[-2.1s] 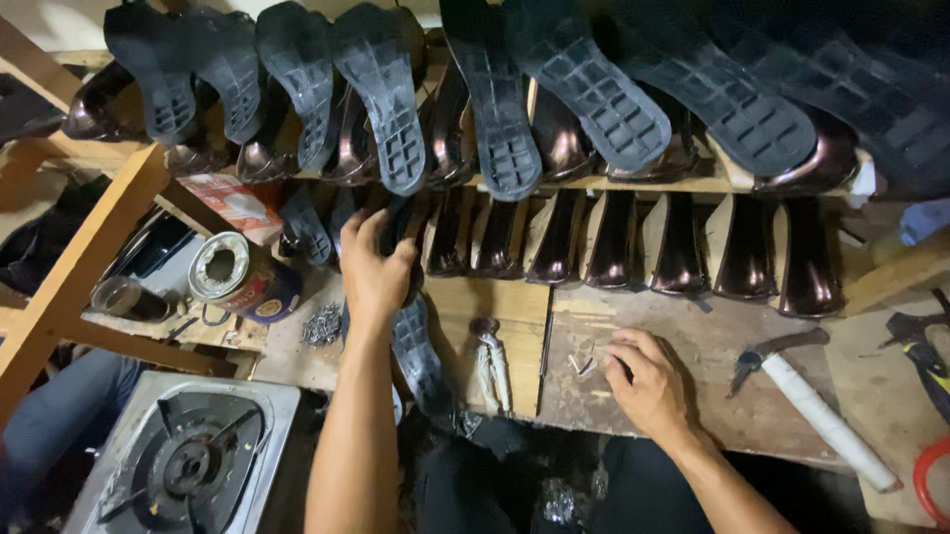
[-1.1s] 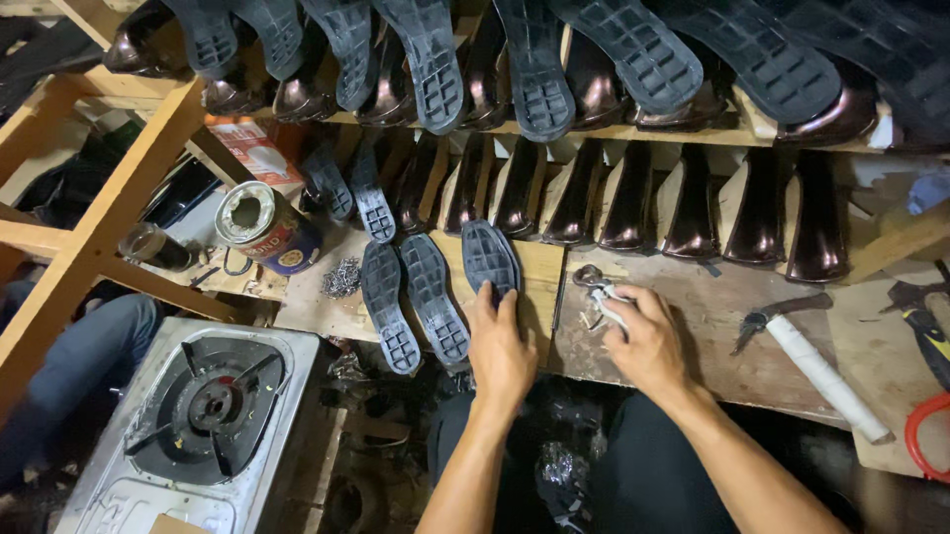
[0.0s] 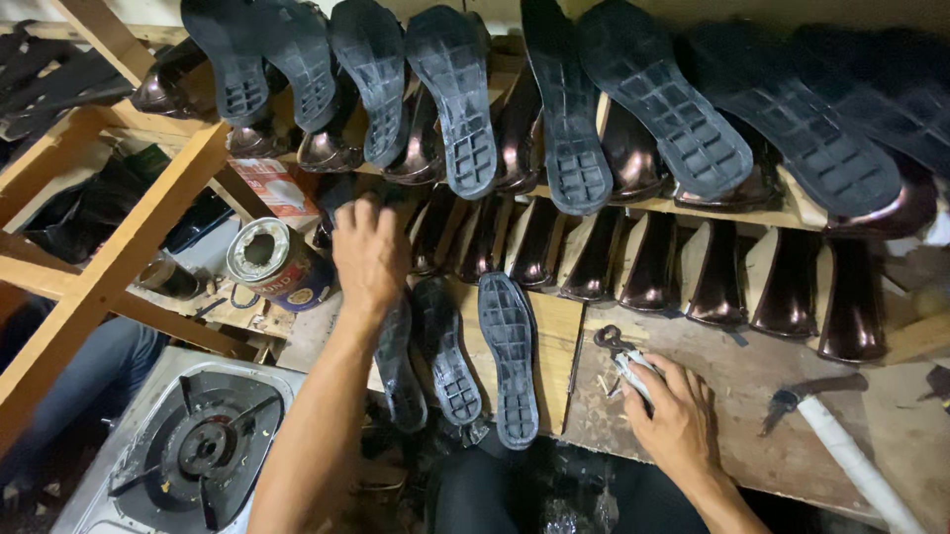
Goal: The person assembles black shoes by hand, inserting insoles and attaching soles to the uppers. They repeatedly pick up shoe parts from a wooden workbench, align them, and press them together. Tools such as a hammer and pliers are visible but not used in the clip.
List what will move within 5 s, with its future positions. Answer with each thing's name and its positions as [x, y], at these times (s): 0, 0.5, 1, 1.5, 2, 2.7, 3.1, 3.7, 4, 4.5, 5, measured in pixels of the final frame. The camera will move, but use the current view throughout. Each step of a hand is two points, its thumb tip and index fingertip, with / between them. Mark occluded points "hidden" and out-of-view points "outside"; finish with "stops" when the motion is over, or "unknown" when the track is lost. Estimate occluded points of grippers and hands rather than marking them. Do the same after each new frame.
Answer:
black rubber sole: [353, 200] [347, 203] [459, 289] [500, 330] stops
black rubber sole: [327, 208] [335, 213] [456, 282] hidden hidden hidden hidden hidden hidden hidden hidden
glossy dark shoe upper on a last: [849, 301] [849, 301] [849, 301] [849, 301] [856, 310] [767, 337] [595, 493] outside outside outside outside
left hand: [398, 226]/[388, 198] [389, 223]/[352, 197] [485, 335]/[466, 306] [508, 457]/[495, 423] [498, 531]/[495, 512] [538, 530]/[536, 492] [569, 497]/[554, 441] outside/[578, 520] outside outside outside/[569, 466]
right hand: [629, 390]/[633, 364] [628, 392]/[635, 367] [629, 393]/[635, 365] [696, 375]/[704, 352] [812, 270]/[858, 237] [780, 402]/[806, 343] outside/[631, 513] outside outside outside [650, 478]/[635, 461]

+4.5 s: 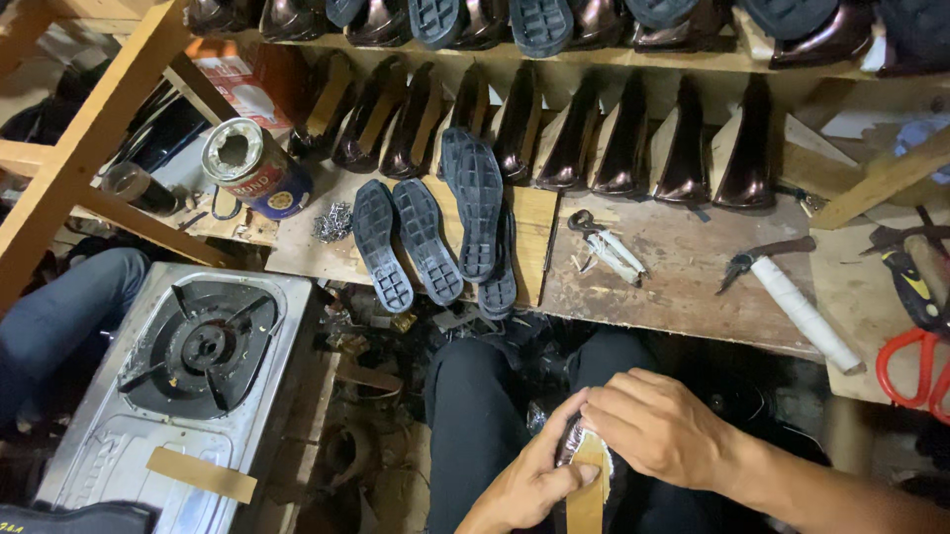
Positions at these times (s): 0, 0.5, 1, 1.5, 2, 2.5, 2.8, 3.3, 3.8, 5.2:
black rubber sole: [475, 205] [475, 205] [475, 205] [474, 199] [519, 203] [595, 370] [591, 376] [591, 379] [595, 385] [561, 411]
glossy dark shoe upper on a last: [589, 482] [569, 387] [557, 360] [558, 361] [563, 362] [543, 346] [577, 375] [580, 378] [584, 378] [557, 382]
left hand: [586, 475]/[583, 397] [555, 370]/[542, 315] [525, 344]/[493, 303] [488, 328]/[509, 303] [483, 324]/[516, 299] [478, 329]/[530, 292] [489, 339]/[545, 294] [521, 347]/[553, 298] [545, 346]/[546, 302] [521, 381]/[523, 364]
right hand: [598, 434]/[589, 414] [610, 308]/[598, 299] [475, 224]/[489, 208] [452, 215]/[488, 191] [512, 203]/[504, 198] [617, 376]/[607, 376] [611, 385]/[606, 390] [611, 385]/[603, 390] [610, 395]/[607, 399] [571, 417]/[579, 420]

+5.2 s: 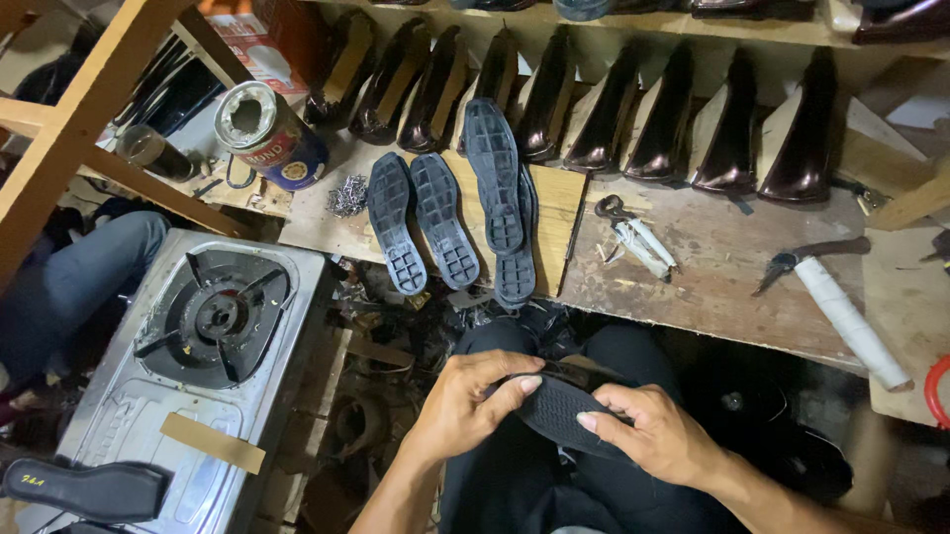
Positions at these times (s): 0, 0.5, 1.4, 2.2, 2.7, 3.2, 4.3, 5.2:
black rubber sole: [576, 415] [566, 421] [569, 444] [638, 427] [629, 454] [638, 478] [612, 494] [594, 500]
glossy dark shoe upper on a last: [573, 381] [572, 382] [572, 406] [624, 390] [620, 406] [626, 436] [591, 444] [572, 449]
left hand: [534, 382]/[538, 364] [538, 403]/[536, 380] [533, 437]/[529, 408] [626, 448]/[594, 363] [631, 447]/[620, 339] [633, 473]/[632, 379] [589, 458]/[590, 412] [577, 460]/[583, 433]
right hand: [585, 420]/[593, 423] [574, 424]/[586, 421] [605, 439]/[611, 429] [660, 391]/[659, 358] [640, 413]/[639, 382] [647, 435]/[650, 410] [603, 474]/[620, 458] [585, 469]/[599, 458]

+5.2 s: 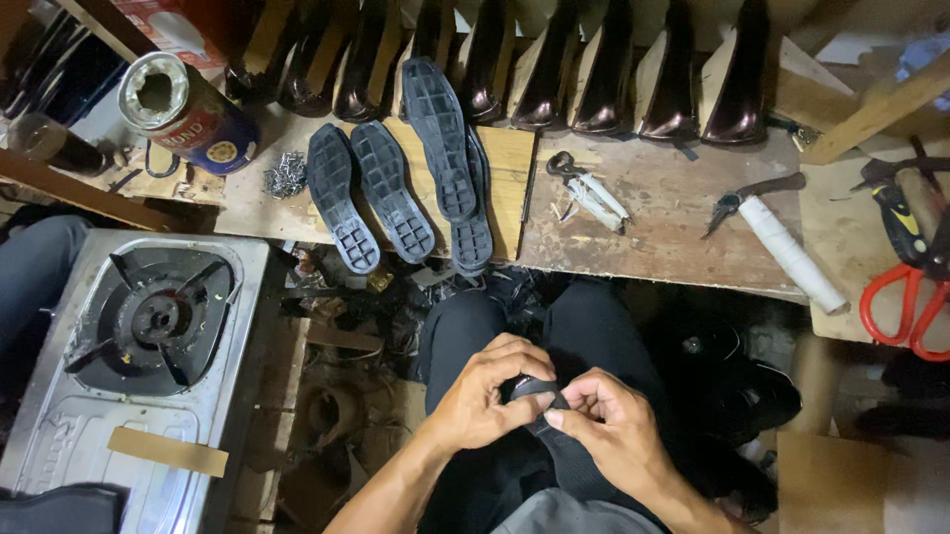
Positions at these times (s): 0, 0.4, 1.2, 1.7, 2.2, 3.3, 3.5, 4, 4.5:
black rubber sole: [564, 442] [534, 416] [516, 390] [546, 395] [533, 395] [556, 414] [559, 419] [596, 407] [576, 415]
glossy dark shoe upper on a last: [540, 398] [527, 390] [511, 370] [539, 374] [535, 378] [548, 388] [555, 393] [582, 389] [569, 396]
left hand: [545, 406]/[547, 379] [517, 403]/[508, 380] [503, 399]/[488, 369] [513, 411]/[498, 383] [529, 399]/[529, 368] [531, 417]/[532, 392] [535, 427]/[530, 405] [568, 431]/[587, 358] [556, 438]/[577, 372]
right hand: [555, 416]/[567, 404] [542, 413]/[561, 388] [528, 385]/[541, 374] [560, 346]/[563, 323] [546, 397]/[558, 388] [573, 405]/[589, 390] [578, 414]/[583, 373] [610, 424]/[608, 366] [612, 415]/[607, 385]

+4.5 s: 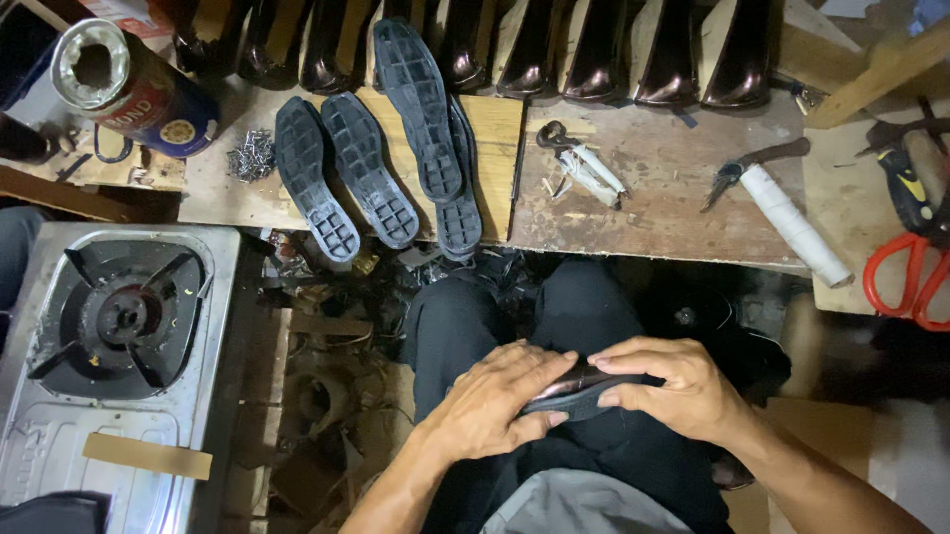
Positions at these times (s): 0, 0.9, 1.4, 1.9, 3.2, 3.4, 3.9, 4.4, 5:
black rubber sole: [573, 400] [566, 397] [521, 371] [506, 374] [559, 377] [557, 377] [526, 389] [491, 387] [534, 384]
glossy dark shoe upper on a last: [566, 381] [548, 384] [515, 342] [509, 342] [548, 349] [545, 352] [520, 361] [485, 368] [544, 355]
left hand: [553, 425]/[573, 357] [564, 412]/[571, 347] [471, 370]/[442, 336] [469, 393]/[479, 348] [531, 386]/[517, 357] [532, 390]/[516, 361] [487, 409]/[472, 354] [483, 402]/[458, 355] [534, 388]/[518, 326]
right hand: [610, 398]/[604, 368] [575, 400]/[586, 349] [583, 354]/[576, 317] [548, 377]/[539, 350] [587, 385]/[578, 343] [578, 381]/[575, 346] [558, 394]/[544, 348] [518, 396]/[508, 346] [550, 393]/[559, 361]

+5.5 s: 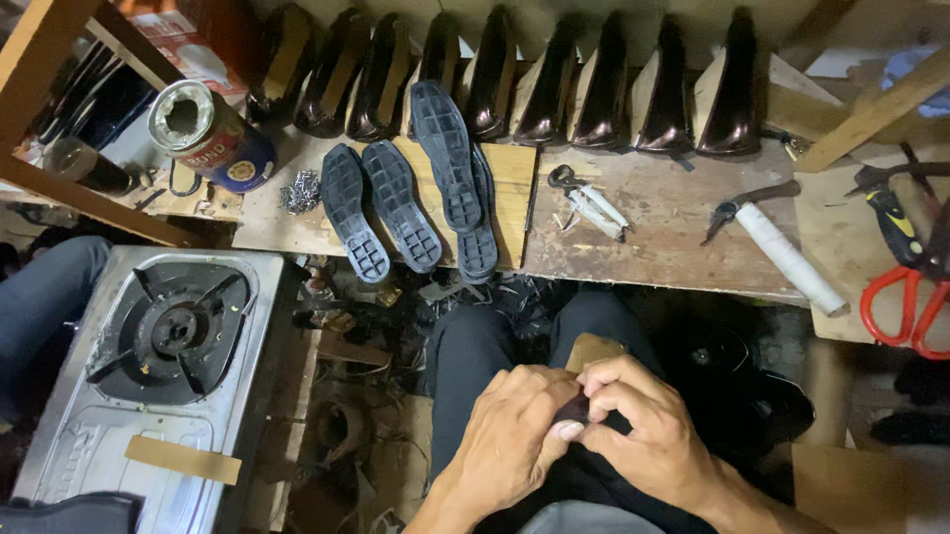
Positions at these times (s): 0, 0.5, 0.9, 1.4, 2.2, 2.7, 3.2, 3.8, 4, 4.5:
black rubber sole: [576, 445] [567, 466] [533, 443] [573, 453] [583, 456] [576, 429] [567, 405] [635, 509] [633, 502] [636, 519]
glossy dark shoe upper on a last: [582, 389] [564, 456] [530, 443] [550, 462] [559, 466] [556, 445] [547, 420] [612, 511] [612, 504] [615, 519]
hammer with white-wrapped handle: [776, 246] [776, 246] [772, 236] [678, 475] [674, 476] [659, 430] [652, 413] [752, 522] [759, 499] [763, 514]
left hand: [580, 430]/[575, 389] [549, 405]/[551, 399] [476, 350]/[515, 337] [515, 352]/[534, 346] [557, 355]/[557, 357] [592, 411]/[552, 361] [584, 385]/[555, 334] [637, 531]/[616, 475] outside/[623, 470] [627, 525]/[633, 477]
right hand: [575, 429]/[602, 414] [609, 396]/[615, 361] [750, 243]/[765, 214] [633, 461]/[617, 426] [615, 451]/[617, 430] [610, 396]/[609, 401] [622, 383]/[606, 377] [698, 523]/[671, 481] [706, 502]/[685, 470] [700, 523]/[675, 485]

